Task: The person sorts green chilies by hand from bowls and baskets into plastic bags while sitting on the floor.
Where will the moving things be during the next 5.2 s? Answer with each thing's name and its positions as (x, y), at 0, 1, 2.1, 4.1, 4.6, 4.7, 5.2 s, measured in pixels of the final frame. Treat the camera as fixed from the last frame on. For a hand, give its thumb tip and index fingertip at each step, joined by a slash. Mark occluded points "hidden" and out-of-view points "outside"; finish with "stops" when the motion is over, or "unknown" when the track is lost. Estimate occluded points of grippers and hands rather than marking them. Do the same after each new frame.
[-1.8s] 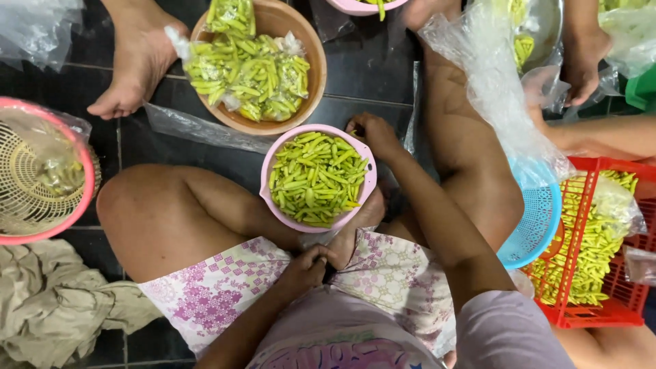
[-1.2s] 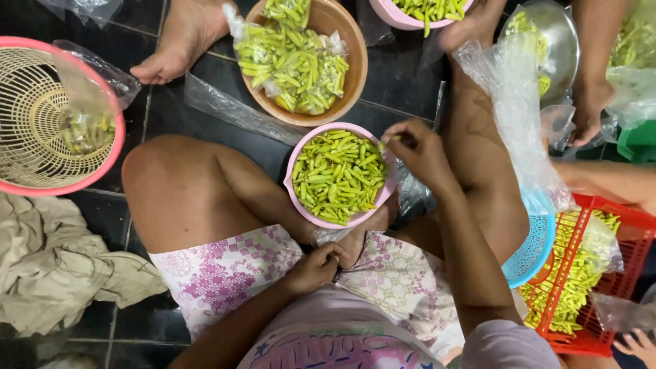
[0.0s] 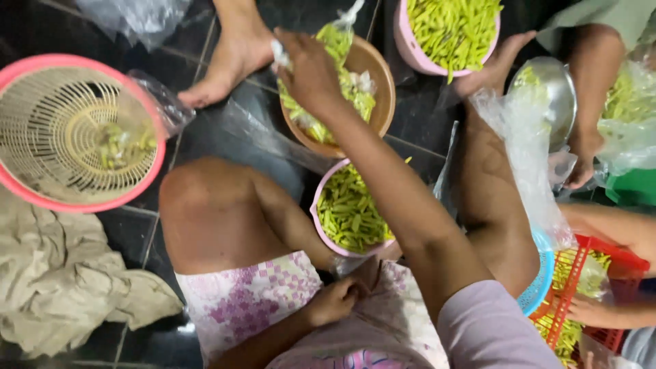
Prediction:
small clear chili bag: (295, 90) (341, 280) (341, 281) hidden (323, 295) (322, 299) (328, 300)
single green chili: (408, 160) (408, 160) (408, 160) (408, 160) (408, 160) (396, 169) (419, 215)
left hand: (355, 294)/(364, 293) (334, 272)/(339, 271) (323, 269)/(334, 259) (331, 290)/(339, 281) (320, 322)/(317, 324) (323, 324)/(319, 327) (327, 328)/(331, 324)
right hand: (281, 68)/(278, 33) (394, 328)/(391, 321) (394, 333)/(391, 326) (472, 49)/(557, 47) (414, 182)/(407, 167) (395, 172)/(389, 162) (406, 222)/(402, 202)

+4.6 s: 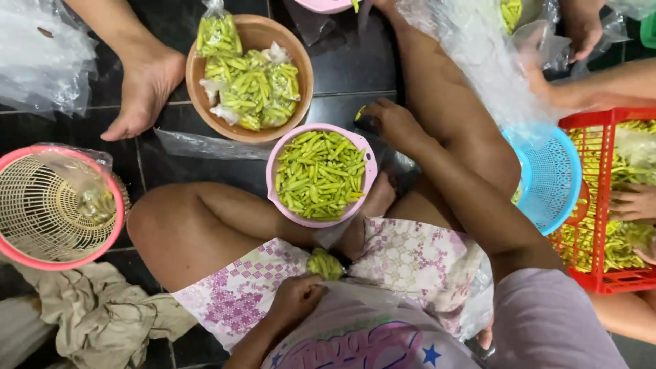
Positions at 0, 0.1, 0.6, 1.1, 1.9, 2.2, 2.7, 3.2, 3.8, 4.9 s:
small clear chili bag: (325, 264) (323, 268) (326, 267) (319, 275) (406, 247) (436, 234) (407, 217) (404, 209) (392, 205) (455, 164)
single green chili: (360, 113) (352, 118) (326, 163) hidden hidden hidden hidden hidden hidden hidden
left hand: (320, 290)/(319, 293) (320, 292)/(320, 295) (323, 294)/(328, 290) (323, 300)/(331, 295) (348, 254)/(344, 251) (359, 214)/(362, 211) (353, 203)/(362, 193) (351, 201)/(350, 210) (354, 219)/(342, 227) (372, 259)/(409, 221)
right hand: (378, 126)/(363, 113) (362, 121)/(352, 114) (355, 173)/(346, 154) (333, 290)/(305, 263) (423, 265)/(420, 234) (453, 256)/(458, 211) (443, 232)/(444, 218) (441, 224)/(434, 210) (465, 231)/(467, 228) (587, 133)/(596, 110)

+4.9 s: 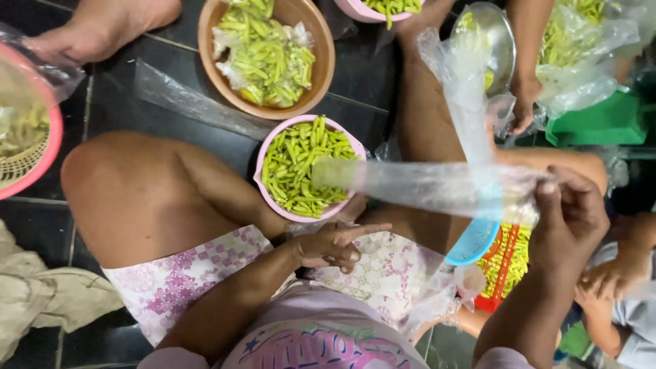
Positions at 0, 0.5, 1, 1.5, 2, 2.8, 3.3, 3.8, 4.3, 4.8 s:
small clear chili bag: (436, 187) (506, 119) (488, 101) (488, 101) (488, 101) hidden hidden hidden hidden hidden
small clear chili bag: (249, 6) (249, 6) (249, 6) (239, 5) (388, 233) (329, 273) (326, 275) (323, 272) (340, 283) (329, 293)
left hand: (355, 258)/(386, 229) (358, 259)/(385, 230) (356, 276)/(382, 251) (350, 264)/(366, 248) (339, 266)/(356, 250) (306, 269)/(319, 248) (293, 262)/(301, 243) (306, 266)/(309, 260) (307, 280)/(310, 284) (305, 277)/(303, 277)
right hand: (546, 187)/(557, 172) (525, 167)/(539, 162) (342, 83)/(345, 49) outside (398, 237)/(393, 222) (342, 259)/(337, 252) (334, 261)/(331, 256) (333, 252)/(331, 248) (381, 212)/(372, 205) (339, 312)/(324, 261)

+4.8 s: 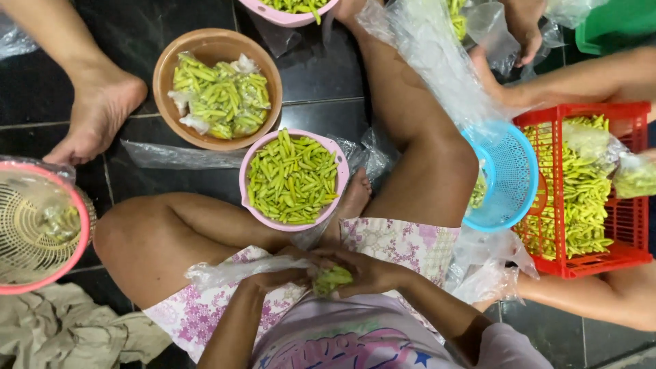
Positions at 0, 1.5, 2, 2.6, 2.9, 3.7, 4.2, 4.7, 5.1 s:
small clear chili bag: (330, 279) (361, 204) (351, 200) (344, 194) (352, 197) (402, 142) (477, 42) (400, 45) (400, 45)
left hand: (315, 270)/(318, 271) (301, 190)/(340, 178) (304, 190)/(341, 179) (300, 201)/(332, 194) (300, 205)/(337, 183) (304, 231)/(353, 215) (332, 227)/(374, 210) (370, 258)/(389, 238) (373, 253)/(391, 238)
right hand: (340, 294)/(319, 251) (398, 219)/(406, 207) (388, 218)/(391, 214) (405, 193)/(417, 199) (405, 198)/(418, 196) (517, 103)/(527, 82) (529, 92)/(560, 87) (250, 103)/(232, 88) (193, 132)/(180, 119)

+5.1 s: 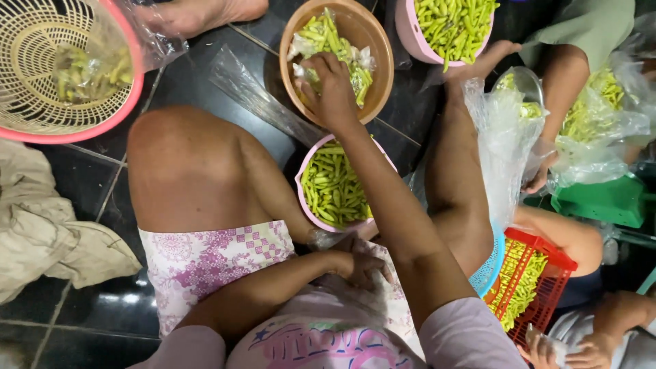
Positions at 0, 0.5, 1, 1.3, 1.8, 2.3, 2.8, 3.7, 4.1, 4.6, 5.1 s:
brown plastic bowl: (336, 62) (336, 62) (336, 62) (336, 62) (336, 62) (336, 62) (336, 62) (342, 63) (310, 61) (287, 67) (287, 67)
small clear chili bag: (321, 80) (410, 127) (393, 296) (386, 274) (387, 287) (401, 295) (387, 280) (356, 293) (354, 292) (364, 293) (364, 293)
left hand: (364, 287)/(383, 282) (374, 284)/(383, 278) (365, 310)/(387, 284) (380, 293)/(392, 278) (352, 293)/(362, 281) (350, 245)/(348, 259) (376, 248)/(371, 264) (363, 288)/(369, 300) (360, 288)/(354, 295) (370, 288)/(368, 294) (375, 285)/(363, 290)
right hand: (302, 83)/(304, 65) (452, 145)/(453, 136) (423, 296)/(411, 287) (423, 292)/(410, 289) (427, 335)/(417, 252) (417, 311)/(409, 275) (407, 291)/(399, 264) (372, 99)/(378, 91) (356, 76)/(357, 58) (378, 118)/(373, 110) (402, 185)/(400, 172)

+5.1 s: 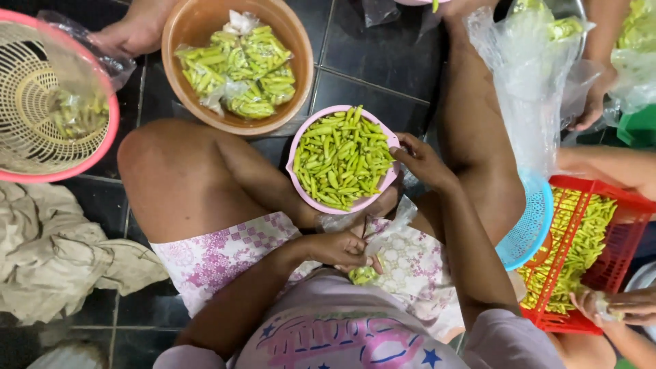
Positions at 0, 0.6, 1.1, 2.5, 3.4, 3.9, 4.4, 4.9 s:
small pink colander of chilies: (342, 159) (343, 162) (341, 161) (341, 161) (340, 161) (365, 156) outside outside
single green chili: hidden (384, 113) hidden (357, 113) hidden hidden hidden hidden
left hand: (370, 263)/(359, 269) (367, 267)/(364, 272) (365, 265)/(364, 270) (365, 264)/(361, 269) (364, 265)/(363, 270) (366, 274)/(364, 281) (360, 269)/(353, 274) (355, 269)/(360, 268)
right hand: (391, 152)/(388, 138) (386, 152)/(375, 139) (389, 114)/(386, 99) (352, 136)/(346, 122) (379, 148)/(363, 132) (412, 162)/(405, 138) outside outside

